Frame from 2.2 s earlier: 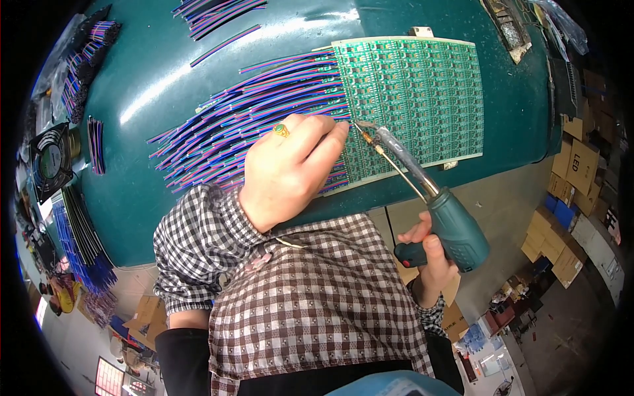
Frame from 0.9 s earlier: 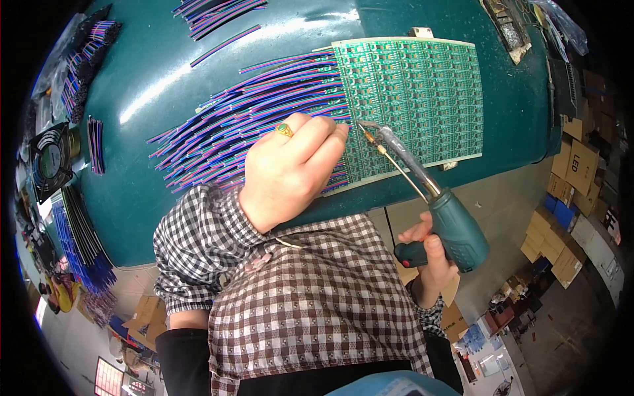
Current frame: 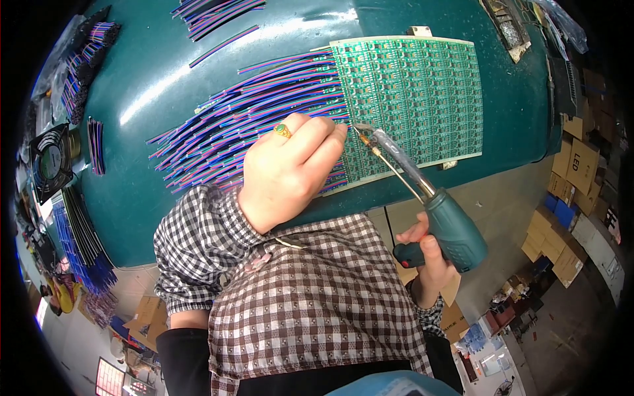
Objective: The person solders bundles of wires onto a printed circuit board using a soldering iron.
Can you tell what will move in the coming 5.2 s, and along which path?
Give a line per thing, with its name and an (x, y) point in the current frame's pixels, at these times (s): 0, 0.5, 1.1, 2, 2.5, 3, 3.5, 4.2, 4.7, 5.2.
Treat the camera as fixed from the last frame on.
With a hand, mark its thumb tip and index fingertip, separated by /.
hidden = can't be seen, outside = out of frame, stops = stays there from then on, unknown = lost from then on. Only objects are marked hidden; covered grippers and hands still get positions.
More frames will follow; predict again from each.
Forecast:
teal soldering gun: (446, 214) (449, 215) (446, 216) (450, 213) (478, 196) (480, 197) (475, 212) (448, 221) (441, 218) (444, 217)
left hand: (329, 144)/(339, 131) (330, 148)/(341, 130) (331, 145)/(342, 129) (331, 142)/(342, 128) (303, 174)/(323, 146) (227, 31)/(222, 28) (325, 156)/(346, 136) (330, 158)/(345, 139) (331, 156)/(346, 139) unknown
right hand: (422, 238)/(421, 211) (428, 239)/(425, 210) (424, 241)/(423, 212) (429, 238)/(424, 211) (467, 218)/(451, 191) (474, 217)/(451, 191) (464, 234)/(448, 207) (426, 244)/(424, 217) (415, 241)/(418, 213) (416, 242)/(421, 215)

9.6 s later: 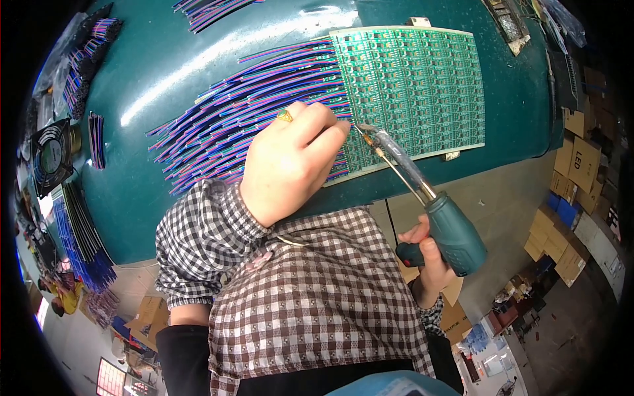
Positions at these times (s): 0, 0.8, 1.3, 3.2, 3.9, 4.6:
teal soldering gun: (446, 216) (450, 217) (478, 198) (482, 196) (470, 219) (449, 224)
right hand: (420, 240)/(423, 212) (425, 243)/(425, 214) (464, 225)/(448, 193) (473, 216)/(455, 193) (456, 242)/(444, 214) (421, 249)/(424, 220)

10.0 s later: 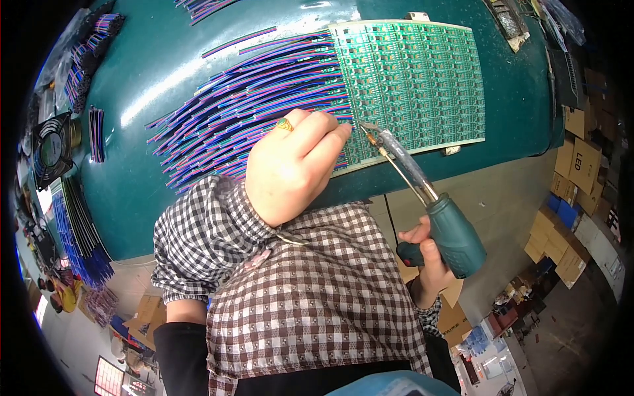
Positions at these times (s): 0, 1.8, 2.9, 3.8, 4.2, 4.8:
teal soldering gun: (447, 218) hidden (491, 199) (489, 203) (487, 215) (461, 228)
multicolored ribbon wire: (239, 40) (239, 40) (239, 40) (228, 27) hidden hidden
left hand: (328, 146)/(348, 129) (328, 146)/(349, 129) (276, 106)/(294, 79) (221, 37)/(225, 32) (328, 157)/(349, 138) (334, 164)/(348, 138)

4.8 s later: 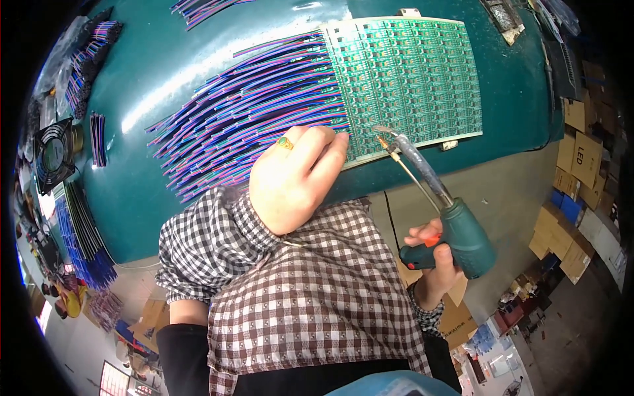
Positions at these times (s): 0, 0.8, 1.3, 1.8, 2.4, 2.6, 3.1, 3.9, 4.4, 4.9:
teal soldering gun: (461, 223) (443, 222) (439, 220) (443, 222) (439, 220) (443, 220) (447, 222) (441, 221) stops
right hand: (443, 246)/(434, 217) (415, 248)/(417, 224) (412, 244)/(416, 219) (415, 243)/(419, 215) (413, 244)/(416, 218) (418, 243)/(420, 216) (420, 245)/(424, 215) (413, 245)/(417, 217) stops

